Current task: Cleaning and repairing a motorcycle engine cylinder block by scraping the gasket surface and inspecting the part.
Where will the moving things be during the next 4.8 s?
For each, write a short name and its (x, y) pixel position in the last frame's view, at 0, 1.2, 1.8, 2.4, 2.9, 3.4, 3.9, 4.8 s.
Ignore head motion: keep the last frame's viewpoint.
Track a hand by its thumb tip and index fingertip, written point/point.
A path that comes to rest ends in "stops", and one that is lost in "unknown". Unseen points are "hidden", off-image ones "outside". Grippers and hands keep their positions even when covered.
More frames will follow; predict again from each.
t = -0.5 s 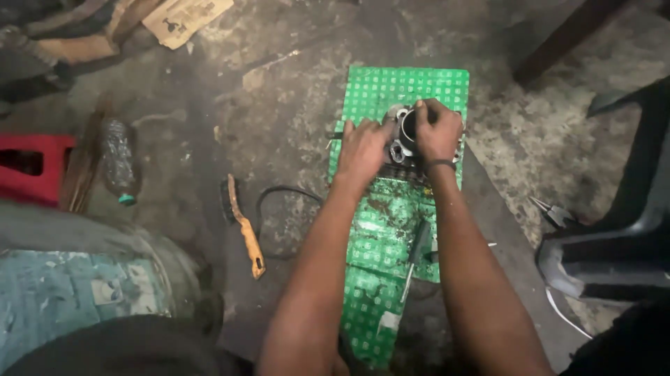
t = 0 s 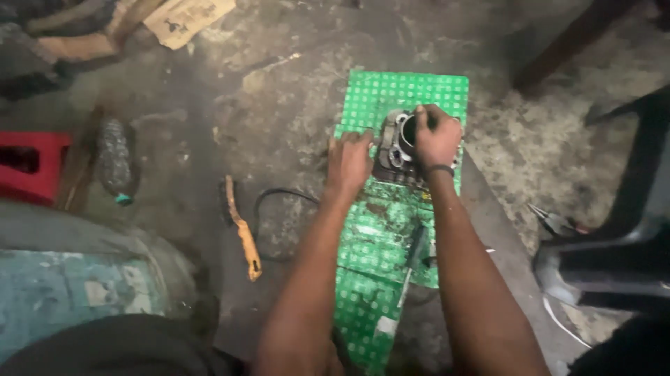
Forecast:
thin metal scraper blade: (356, 143) (389, 146) (387, 155) (384, 155) (375, 142) (358, 134) (350, 135) (384, 153)
left hand: (364, 155)/(375, 137) (393, 138)/(397, 143) (396, 143)/(398, 150) (388, 146)/(391, 150) (379, 143)/(375, 146) (376, 132)/(387, 122) (371, 141)/(378, 130) (391, 146)/(394, 149)

